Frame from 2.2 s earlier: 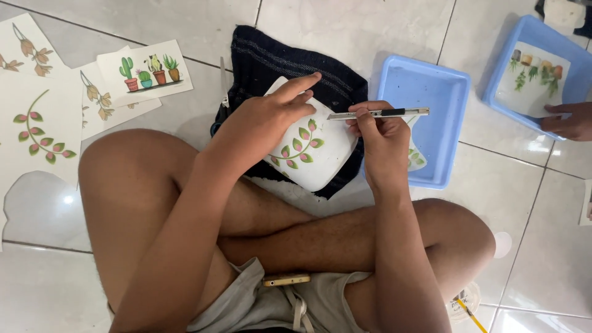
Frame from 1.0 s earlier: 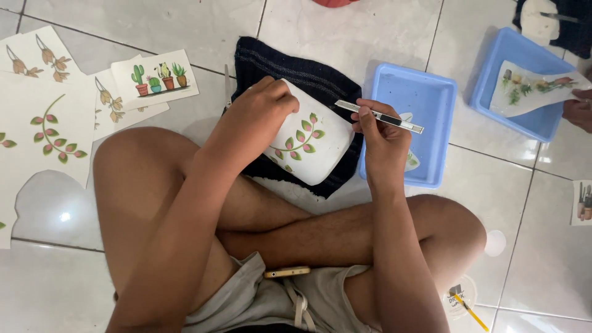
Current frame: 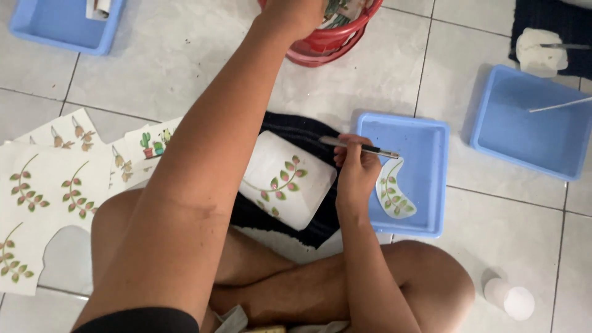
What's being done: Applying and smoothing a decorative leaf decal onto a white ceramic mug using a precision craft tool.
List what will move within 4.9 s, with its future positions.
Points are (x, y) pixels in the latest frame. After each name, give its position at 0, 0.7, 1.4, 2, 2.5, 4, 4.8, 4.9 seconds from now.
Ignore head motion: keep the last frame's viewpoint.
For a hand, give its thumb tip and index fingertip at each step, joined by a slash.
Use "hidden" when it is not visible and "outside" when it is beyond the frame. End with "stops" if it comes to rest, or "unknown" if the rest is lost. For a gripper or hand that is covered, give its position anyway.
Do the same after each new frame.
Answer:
white ceramic mug with leaf decal: (287, 180) (287, 180) (280, 188) (281, 185) (278, 188) (279, 171) (283, 180) (282, 183)
silver and black craft knife: (360, 147) (339, 154) (354, 210) (329, 191) (345, 199) (332, 216) (338, 195) (335, 193)
left hand: (324, 3)/outside (226, 141)/(237, 133) (246, 164)/(255, 165) (246, 161)/(255, 165) (249, 163)/(257, 165) (251, 151)/(255, 134) (254, 161)/(264, 138) (254, 164)/(265, 140)
right hand: (354, 142)/(340, 138) (330, 153)/(317, 158) (352, 199)/(350, 181) (299, 194)/(314, 176) (328, 187)/(326, 189) (323, 198)/(326, 191) (326, 182)/(319, 184) (328, 181)/(319, 183)

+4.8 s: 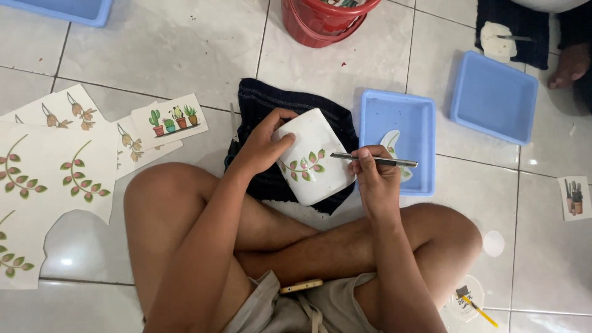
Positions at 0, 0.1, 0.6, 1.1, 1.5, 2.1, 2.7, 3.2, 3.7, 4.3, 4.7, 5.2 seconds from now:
white ceramic mug with leaf decal: (313, 157) (312, 159) (317, 163) (322, 163) (298, 158) (293, 147) (293, 146) (292, 146) (290, 146) stops
silver and black craft knife: (375, 160) (372, 159) (410, 148) (433, 167) (407, 151) (356, 158) (352, 157) (347, 160) (346, 161) (346, 158) (345, 153) (360, 158)
left hand: (292, 137)/(298, 117) (292, 140)/(300, 118) (299, 152)/(313, 130) (309, 163)/(321, 137) (294, 155)/(302, 119) (288, 129)/(293, 110) (286, 125)/(288, 113) (282, 121)/(285, 112) (281, 118)/(284, 109) (278, 117)/(283, 110) (278, 120)/(284, 114) (281, 123)/(284, 112)
right hand: (364, 149)/(355, 153) (365, 148)/(355, 152) (408, 143)/(405, 137) (437, 156)/(433, 158) (403, 142)/(402, 144) (345, 152)/(344, 157) (339, 153)/(341, 157) (333, 157)/(336, 160) (332, 158)/(335, 162) (333, 155)/(335, 159) (333, 153)/(335, 155) (349, 148)/(353, 155)

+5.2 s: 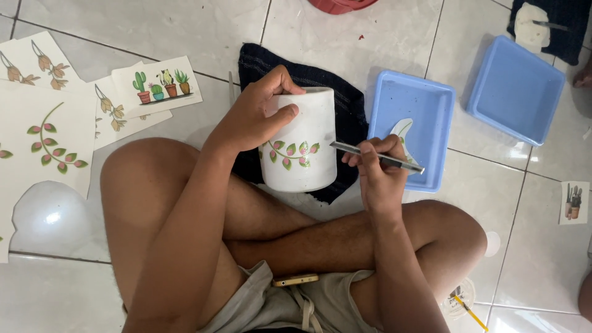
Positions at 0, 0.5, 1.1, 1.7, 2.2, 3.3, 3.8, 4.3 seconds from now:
white ceramic mug with leaf decal: (299, 142) (300, 131) (302, 129) (302, 127) (301, 127) (299, 126) (293, 130) (293, 131)
silver and black craft knife: (377, 157) (350, 171) (358, 143) (354, 142) (339, 149) (337, 156) (347, 149) (345, 154)
left hand: (294, 110)/(299, 97) (291, 103)/(287, 83) (291, 82)/(285, 81) (289, 79)/(286, 81) (287, 79)/(283, 80) (285, 81)/(282, 81) (280, 73)/(273, 90) (279, 71)/(278, 89)
right hand: (367, 145)/(370, 153) (337, 158)/(343, 148) (347, 128)/(345, 125) (343, 128)/(343, 126) (329, 137)/(334, 130) (325, 147)/(333, 135) (328, 152)/(325, 135) (326, 157)/(323, 140)

